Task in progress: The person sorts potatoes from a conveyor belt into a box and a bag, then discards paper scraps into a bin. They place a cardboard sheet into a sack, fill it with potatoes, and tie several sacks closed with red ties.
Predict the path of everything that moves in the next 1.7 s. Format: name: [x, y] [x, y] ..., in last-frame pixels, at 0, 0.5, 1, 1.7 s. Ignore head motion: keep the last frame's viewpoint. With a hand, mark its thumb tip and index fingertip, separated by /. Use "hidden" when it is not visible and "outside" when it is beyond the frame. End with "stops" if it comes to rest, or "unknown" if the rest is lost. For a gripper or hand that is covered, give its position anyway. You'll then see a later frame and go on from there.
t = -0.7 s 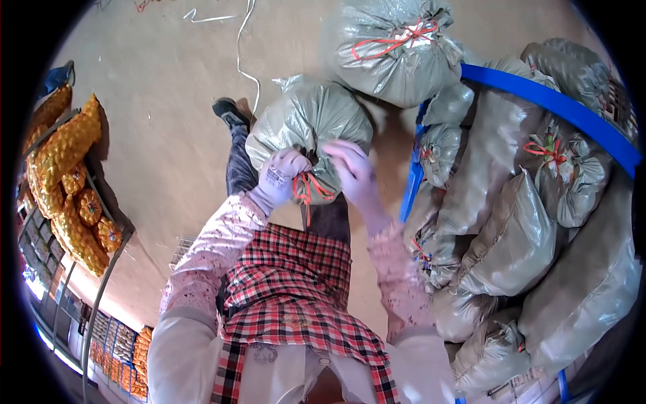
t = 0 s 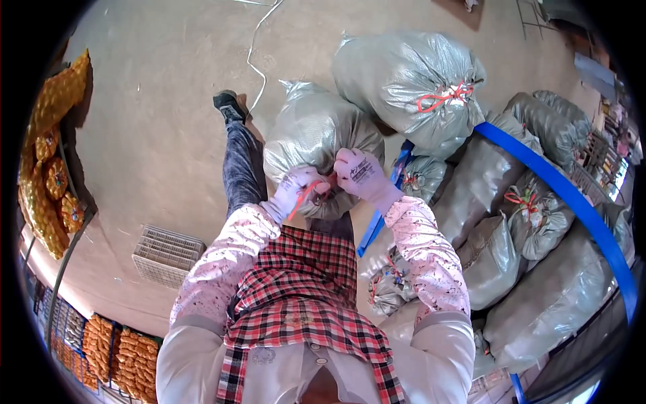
small grey-green woven sack: [321, 139] [319, 136] [290, 113] hidden
left hand: [324, 192]/[322, 186] [276, 205]/[281, 190] [89, 102]/[101, 98] unknown
right hand: [341, 175]/[337, 165] [343, 168]/[343, 163] [293, 166]/[319, 159] unknown

